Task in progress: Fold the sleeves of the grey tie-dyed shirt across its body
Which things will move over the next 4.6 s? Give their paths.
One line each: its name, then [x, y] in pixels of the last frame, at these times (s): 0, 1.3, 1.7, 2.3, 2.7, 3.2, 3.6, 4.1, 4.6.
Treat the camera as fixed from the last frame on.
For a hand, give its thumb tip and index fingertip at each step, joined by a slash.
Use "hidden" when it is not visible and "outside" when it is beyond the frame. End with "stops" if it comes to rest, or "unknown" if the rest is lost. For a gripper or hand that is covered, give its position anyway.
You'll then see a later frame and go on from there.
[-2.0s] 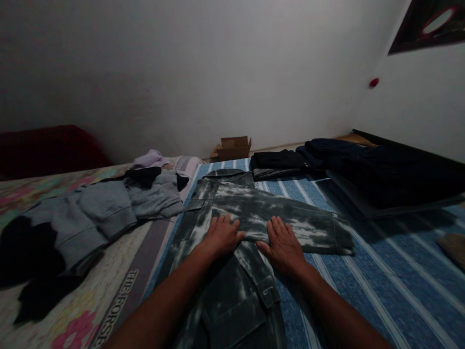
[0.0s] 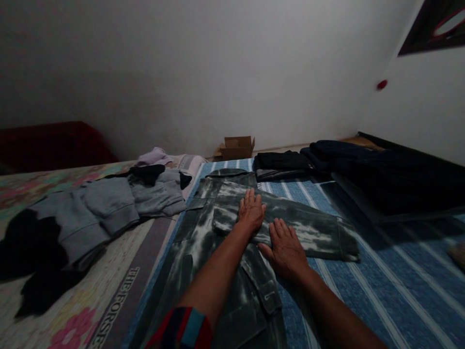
grey tie-dyed shirt: [236, 252] [234, 243] stops
left hand: [265, 206]/[260, 198] [277, 214]/[266, 197] [274, 212]/[266, 196] [276, 214]/[265, 197] [287, 210]/[286, 202] [290, 213]/[290, 202] [288, 213]/[290, 202] [293, 211]/[287, 200] [295, 212]/[284, 199]
right hand: [260, 245]/[270, 225] [268, 254]/[277, 234] [265, 226]/[273, 210] [278, 233]/[289, 216] [277, 232]/[289, 215] [282, 215]/[287, 209] [285, 209]/[289, 206] [290, 217]/[304, 206] [291, 220]/[307, 207]

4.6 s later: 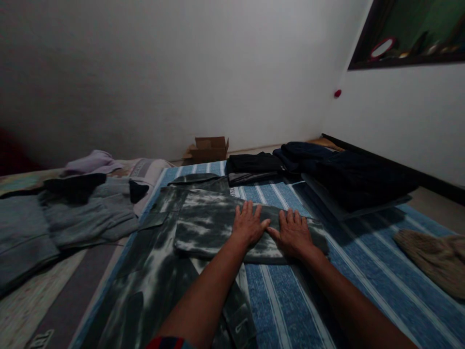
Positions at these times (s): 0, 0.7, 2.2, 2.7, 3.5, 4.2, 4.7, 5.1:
left hand: [270, 220]/[260, 206] [272, 220]/[257, 204] [271, 218]/[265, 206] [272, 219]/[265, 206] [271, 219]/[264, 206] [278, 222]/[273, 209] [281, 221]/[281, 212] [282, 223]/[282, 212]
right hand: [267, 228]/[282, 212] [268, 228]/[283, 212] [268, 228]/[283, 212] [268, 228]/[283, 213] [275, 234]/[286, 215] stops

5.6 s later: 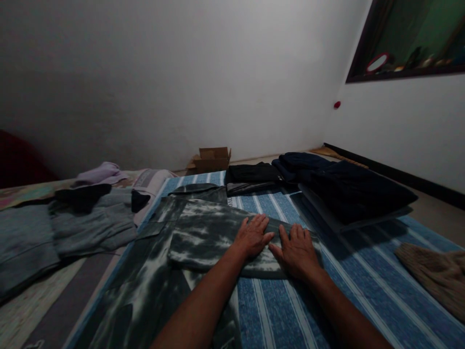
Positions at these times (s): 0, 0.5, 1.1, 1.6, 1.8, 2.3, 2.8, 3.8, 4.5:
left hand: [273, 234]/[270, 220] [269, 232]/[263, 217] [264, 227]/[253, 214] [271, 231]/[265, 220] [278, 237]/[275, 225] [281, 237]/[273, 221] [282, 239]/[272, 221] [276, 237]/[266, 219] [268, 237]/[259, 220]

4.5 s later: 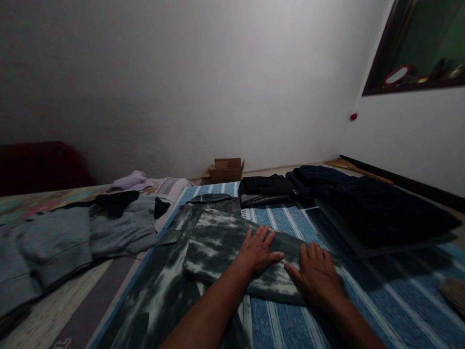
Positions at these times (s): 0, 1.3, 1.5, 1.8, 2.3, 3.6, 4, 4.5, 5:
grey tie-dyed shirt: [214, 280] [214, 279] [214, 279] [215, 279] [215, 281] [211, 293] [212, 296] [212, 294] [210, 292]
left hand: [285, 253]/[274, 233] [270, 242]/[260, 226] [269, 241]/[259, 226] [266, 239]/[256, 226] [261, 234]/[252, 224] [246, 235]/[230, 224] [241, 238]/[227, 227] [236, 242]/[220, 228] [234, 237]/[213, 228]
right hand: [288, 264]/[302, 247] [287, 265]/[302, 248] [287, 265]/[302, 248] [288, 265]/[302, 248] [288, 265]/[303, 249] [291, 267]/[305, 259] [292, 268]/[305, 259] [292, 267]/[306, 259] [291, 266]/[304, 255]

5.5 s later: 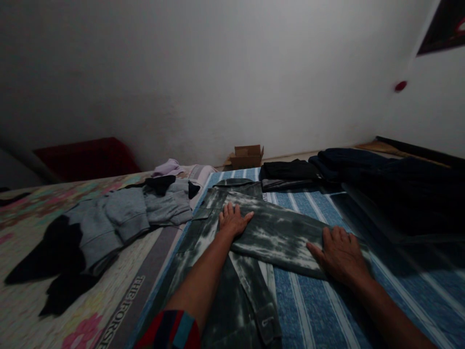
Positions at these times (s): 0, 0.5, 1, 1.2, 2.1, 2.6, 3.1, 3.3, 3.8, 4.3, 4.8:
left hand: [252, 211]/[237, 205] [251, 209]/[239, 203] [235, 219]/[228, 206] [233, 222]/[226, 206] [229, 221]/[229, 210] [236, 225]/[232, 210] [229, 223]/[220, 204] [225, 221]/[216, 205] [236, 226]/[231, 221] [248, 240]/[239, 232] [250, 245]/[240, 241]

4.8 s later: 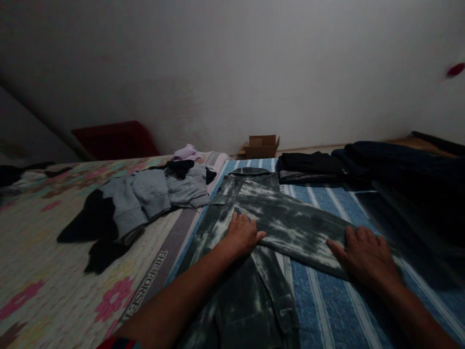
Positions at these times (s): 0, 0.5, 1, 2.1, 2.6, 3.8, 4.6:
left hand: [265, 233]/[254, 228] [265, 234]/[255, 230] [264, 236]/[255, 233] [265, 233]/[259, 233] [266, 231]/[259, 233] [257, 219]/[253, 220] [254, 224]/[254, 227]

